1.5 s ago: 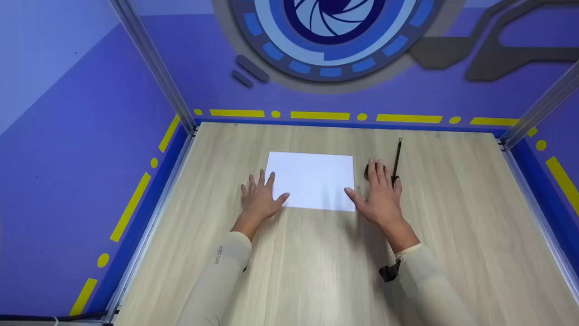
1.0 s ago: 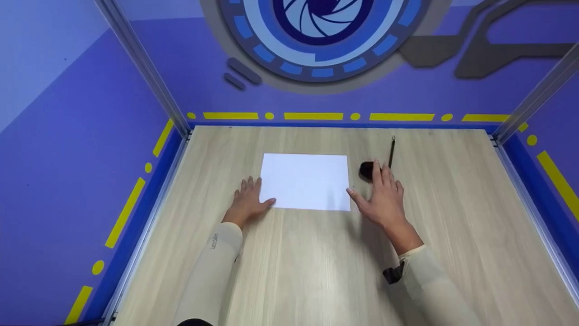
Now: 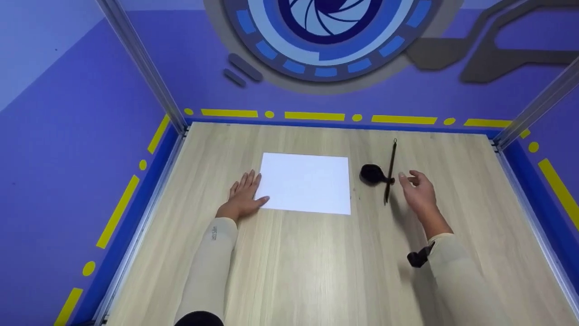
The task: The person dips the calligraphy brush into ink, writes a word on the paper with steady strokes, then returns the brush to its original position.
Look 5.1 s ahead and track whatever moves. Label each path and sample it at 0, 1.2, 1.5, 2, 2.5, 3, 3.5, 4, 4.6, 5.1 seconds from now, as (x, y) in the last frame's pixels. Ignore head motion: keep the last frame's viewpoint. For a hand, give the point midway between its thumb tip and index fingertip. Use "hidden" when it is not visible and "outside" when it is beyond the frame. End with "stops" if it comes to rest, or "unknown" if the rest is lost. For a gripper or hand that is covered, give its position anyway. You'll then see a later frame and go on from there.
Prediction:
right hand: (408, 175) (400, 173) (402, 171) (400, 172) (395, 174) stops

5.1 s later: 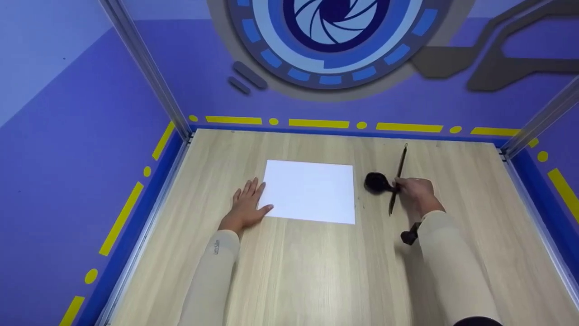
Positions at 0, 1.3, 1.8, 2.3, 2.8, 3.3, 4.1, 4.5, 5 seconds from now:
dark calligraphy brush: (398, 181) (421, 174) (425, 166) (420, 164) (420, 168) (424, 175) (416, 174) (414, 175) (396, 178)
right hand: (400, 184) (417, 180) (419, 173) (408, 174) (409, 172) (416, 178) (405, 180) (404, 180) (392, 182)

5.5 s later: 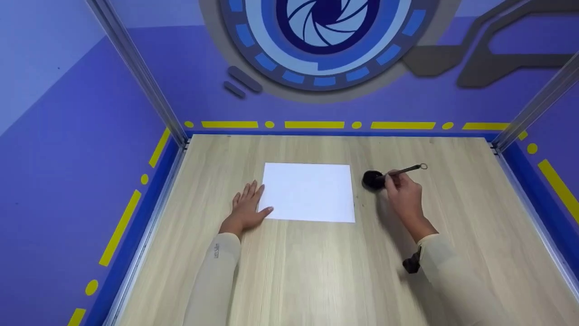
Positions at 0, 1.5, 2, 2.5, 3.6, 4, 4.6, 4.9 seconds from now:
dark calligraphy brush: (398, 172) (412, 163) (420, 160) (414, 164) (420, 161) (417, 163) (415, 163) (420, 161)
right hand: (390, 179) (403, 169) (410, 165) stops

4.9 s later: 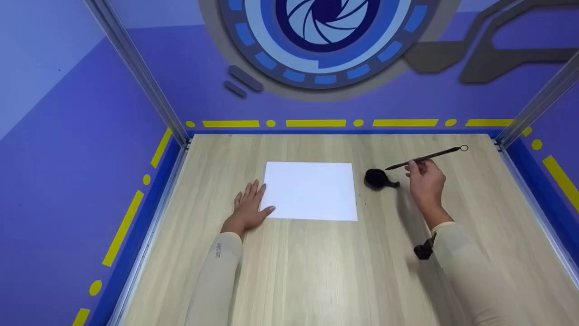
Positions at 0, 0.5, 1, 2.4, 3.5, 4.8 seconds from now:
dark calligraphy brush: (422, 158) (421, 160) (425, 162) (407, 176) (401, 177) (380, 181)
right hand: (412, 165) (411, 167) (415, 168) (398, 181) (391, 182) (369, 185)

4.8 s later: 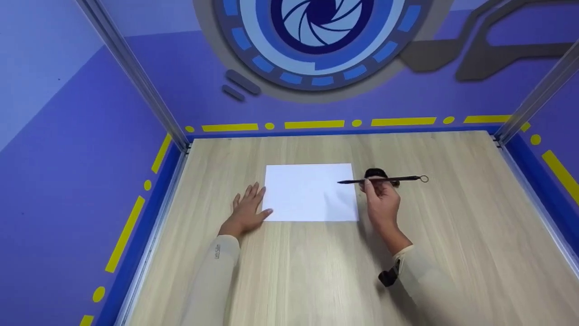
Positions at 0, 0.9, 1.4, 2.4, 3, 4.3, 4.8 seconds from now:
dark calligraphy brush: (379, 180) (319, 169) (307, 167) (298, 168) stops
right hand: (368, 184) (312, 175) (302, 173) (294, 173) (295, 174) (293, 181) (292, 179)

